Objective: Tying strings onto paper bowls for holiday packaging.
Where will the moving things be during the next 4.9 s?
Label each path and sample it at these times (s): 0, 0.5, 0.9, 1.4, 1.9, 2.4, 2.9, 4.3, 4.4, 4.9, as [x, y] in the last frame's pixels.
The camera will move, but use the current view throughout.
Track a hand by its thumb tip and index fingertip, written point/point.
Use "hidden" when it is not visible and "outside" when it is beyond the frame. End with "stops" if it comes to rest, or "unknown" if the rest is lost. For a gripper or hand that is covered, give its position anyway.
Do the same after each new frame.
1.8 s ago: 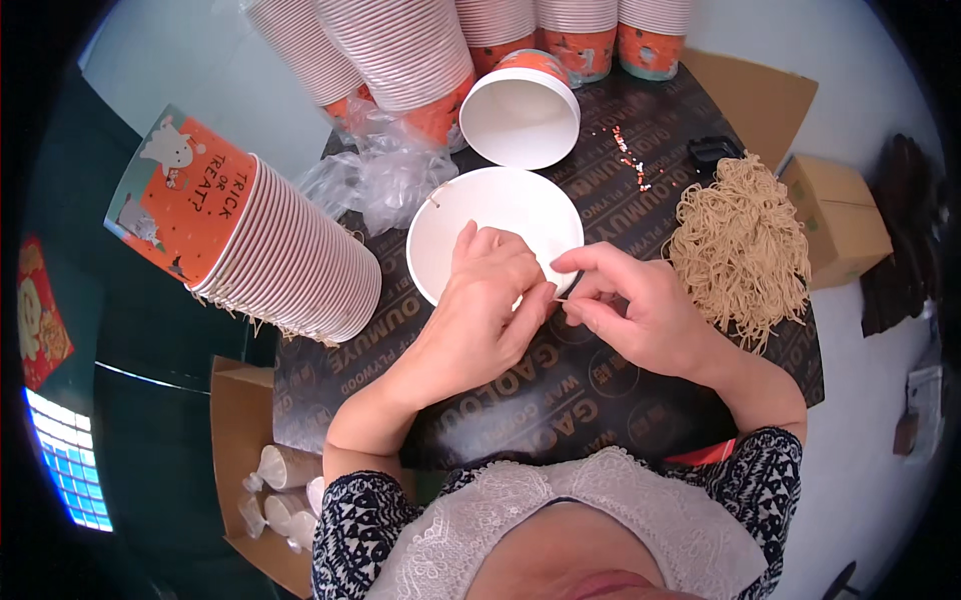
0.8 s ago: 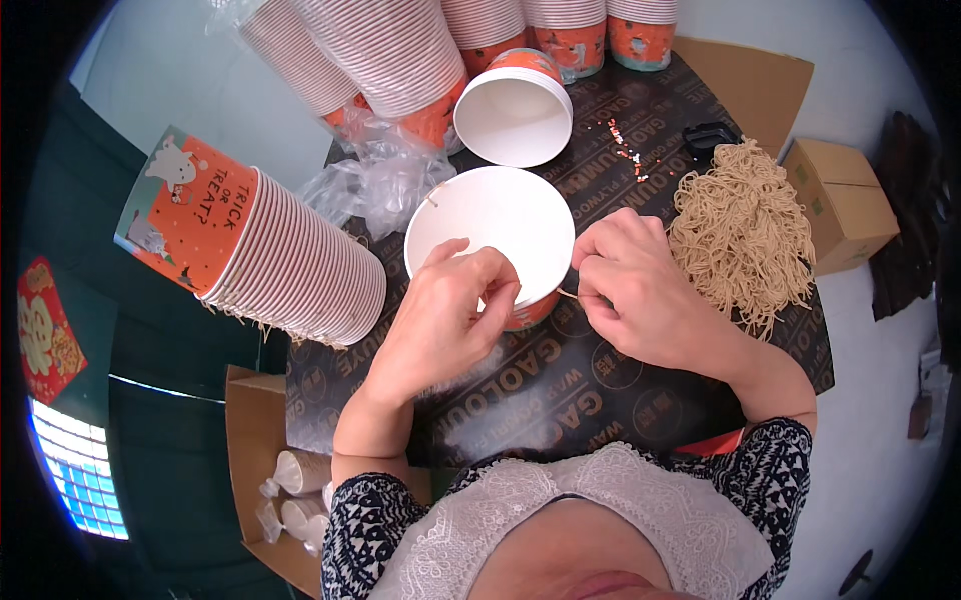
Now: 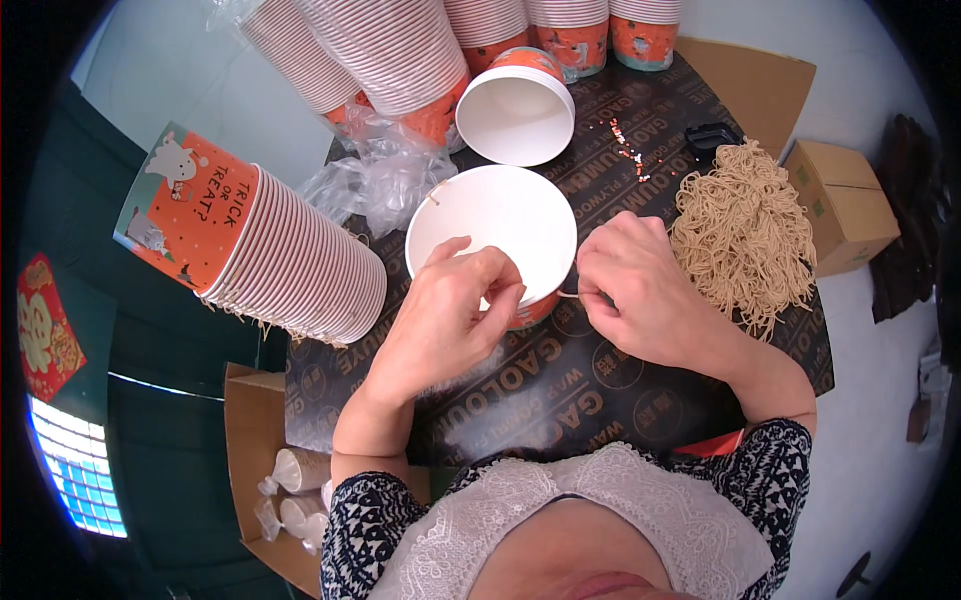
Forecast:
orange paper bowl with white interior: [491, 238] [491, 238] [493, 238] [494, 239] [493, 240] [491, 238] [489, 236] [486, 252] [487, 253] [503, 264]
piece of tan twine: [569, 295] [570, 308] [568, 306] [567, 292] [563, 292] [563, 287] [559, 287] [575, 280] [581, 268] [592, 257]
left hand: [512, 291]/[506, 289] [550, 325]/[557, 301] [541, 314]/[547, 308] [516, 282]/[515, 281] [516, 282]/[516, 282] [519, 285]/[519, 272] [539, 284]/[553, 277] [533, 272]/[537, 280] [533, 276]/[541, 278] [555, 315]/[562, 312]
right hand: [598, 296]/[601, 291] [594, 300]/[596, 302] [586, 307]/[593, 311] [588, 299]/[593, 303] [587, 295]/[591, 302] [578, 293]/[585, 295] [569, 288]/[583, 292] [593, 278]/[591, 270] [605, 265]/[598, 254] [602, 237]/[600, 225]

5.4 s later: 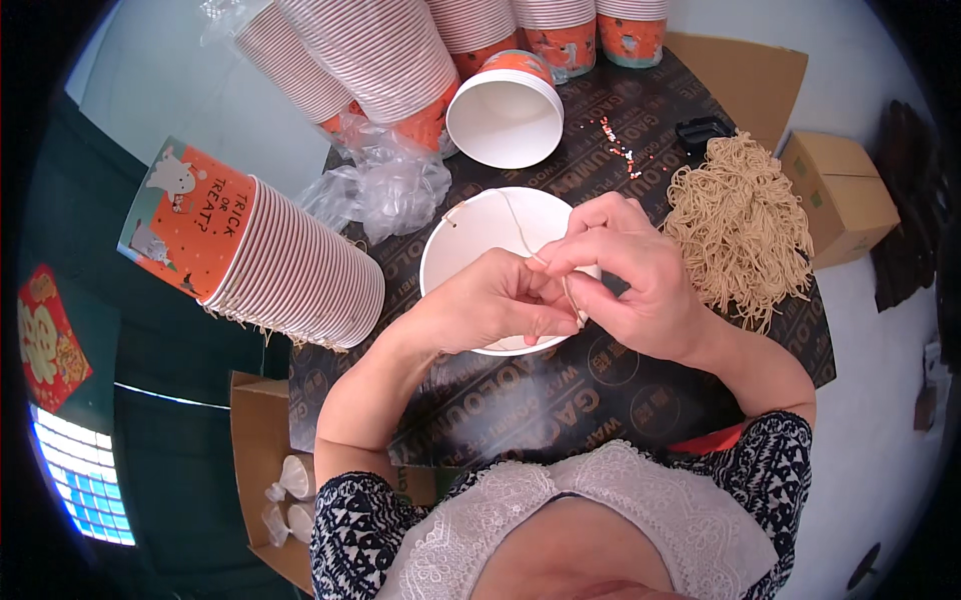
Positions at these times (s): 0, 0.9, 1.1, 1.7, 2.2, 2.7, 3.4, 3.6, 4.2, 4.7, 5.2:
piece of tan twine: [533, 255] [529, 250] [534, 249] [542, 249] [546, 259] [548, 258] [542, 260] [543, 254] [508, 261] [500, 257] [500, 258]
left hand: [570, 324]/[569, 324] [564, 314]/[558, 320] [568, 311]/[559, 316] [560, 297]/[561, 289] [557, 307]/[571, 302] [564, 306]/[573, 299] [565, 324]/[568, 310] [565, 326]/[568, 310] [555, 316]/[551, 302] [555, 306]/[548, 302] [552, 303]/[548, 301]
right hand: [568, 280]/[560, 272] [594, 290]/[592, 280] [588, 292]/[594, 288] [580, 296]/[591, 293] [582, 294]/[596, 293] [585, 306]/[597, 302] [604, 293]/[604, 291] [590, 300]/[593, 299] [584, 301]/[575, 289] [586, 286]/[590, 275] [583, 303]/[581, 303]

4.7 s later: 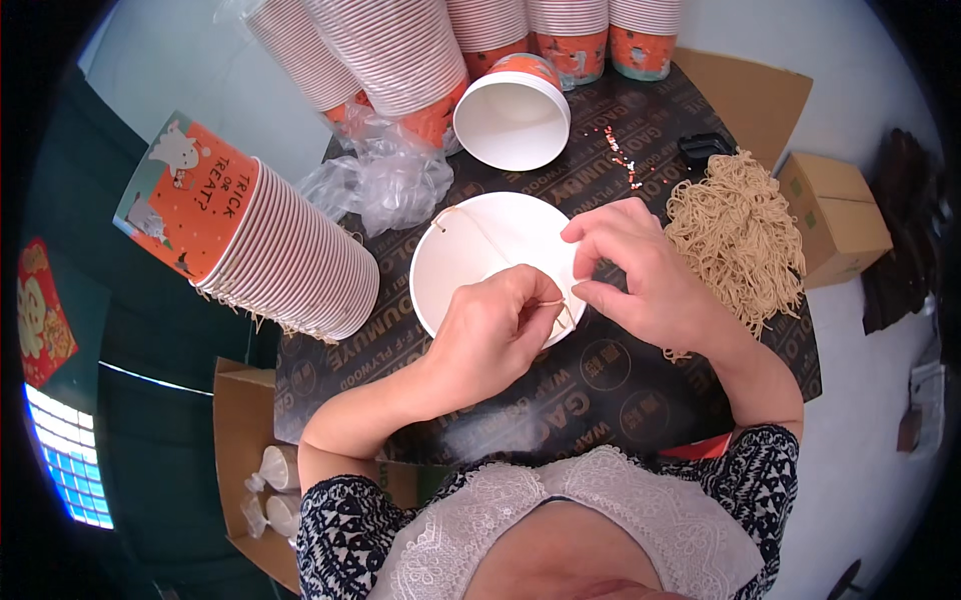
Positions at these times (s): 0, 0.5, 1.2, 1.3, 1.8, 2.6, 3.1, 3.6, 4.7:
left hand: [555, 309]/[547, 304] [551, 305]/[547, 303] [547, 312]/[546, 301] [549, 313]/[546, 301] [549, 314]/[546, 301] [548, 298]/[544, 301] [548, 303]/[545, 304] [541, 308]/[533, 308] [536, 307]/[527, 302]
right hand: [586, 290]/[590, 280] [581, 307]/[579, 308] [573, 312]/[574, 311] [571, 312]/[574, 311] [569, 319]/[565, 308] [573, 314]/[579, 306] [581, 303]/[582, 295] [574, 302]/[573, 297] [567, 307]/[573, 299]

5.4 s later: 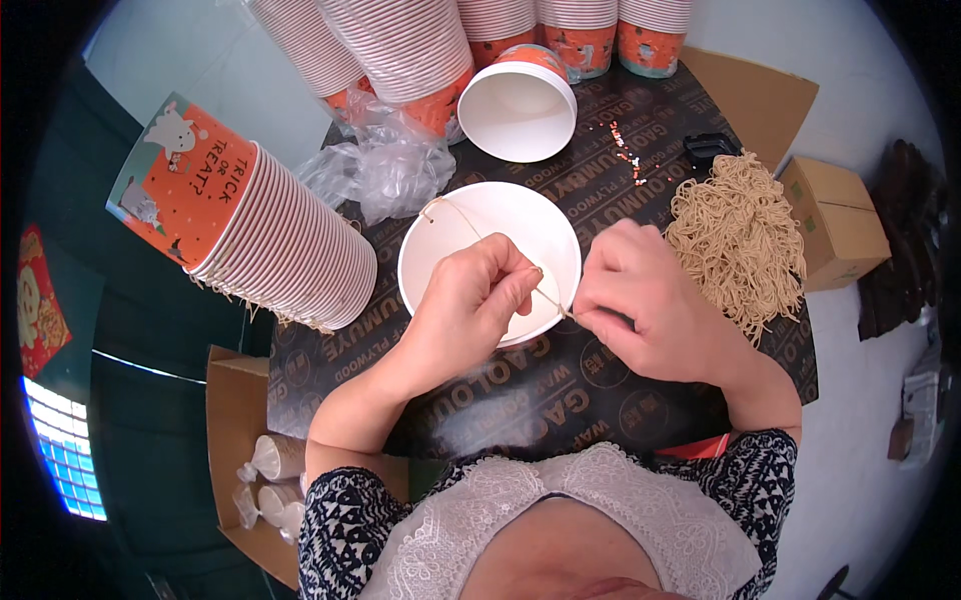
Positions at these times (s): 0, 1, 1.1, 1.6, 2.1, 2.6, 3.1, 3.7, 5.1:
orange paper bowl with white interior: [490, 262] [458, 259] [457, 258] [446, 260] [452, 262] [455, 264] [441, 262] [452, 261] [453, 256]
piece of tan twine: [542, 294] [509, 283] [508, 280] [424, 244] [433, 235] [436, 232] [420, 231] [449, 233] [456, 223]
left hand: [532, 274]/[522, 290] [483, 230]/[452, 276] [489, 239]/[454, 281] [522, 265]/[507, 286] [528, 281]/[524, 277] [523, 283]/[523, 284] [513, 273]/[515, 271] [508, 289]/[503, 289] [517, 277]/[514, 274]
right hand: [591, 313]/[597, 313] [572, 274]/[568, 269] [567, 277]/[563, 273] [537, 282]/[540, 281] [549, 306]/[552, 308] [552, 318]/[554, 316] [533, 289]/[530, 281] [539, 283]/[539, 279] [543, 281]/[540, 281]

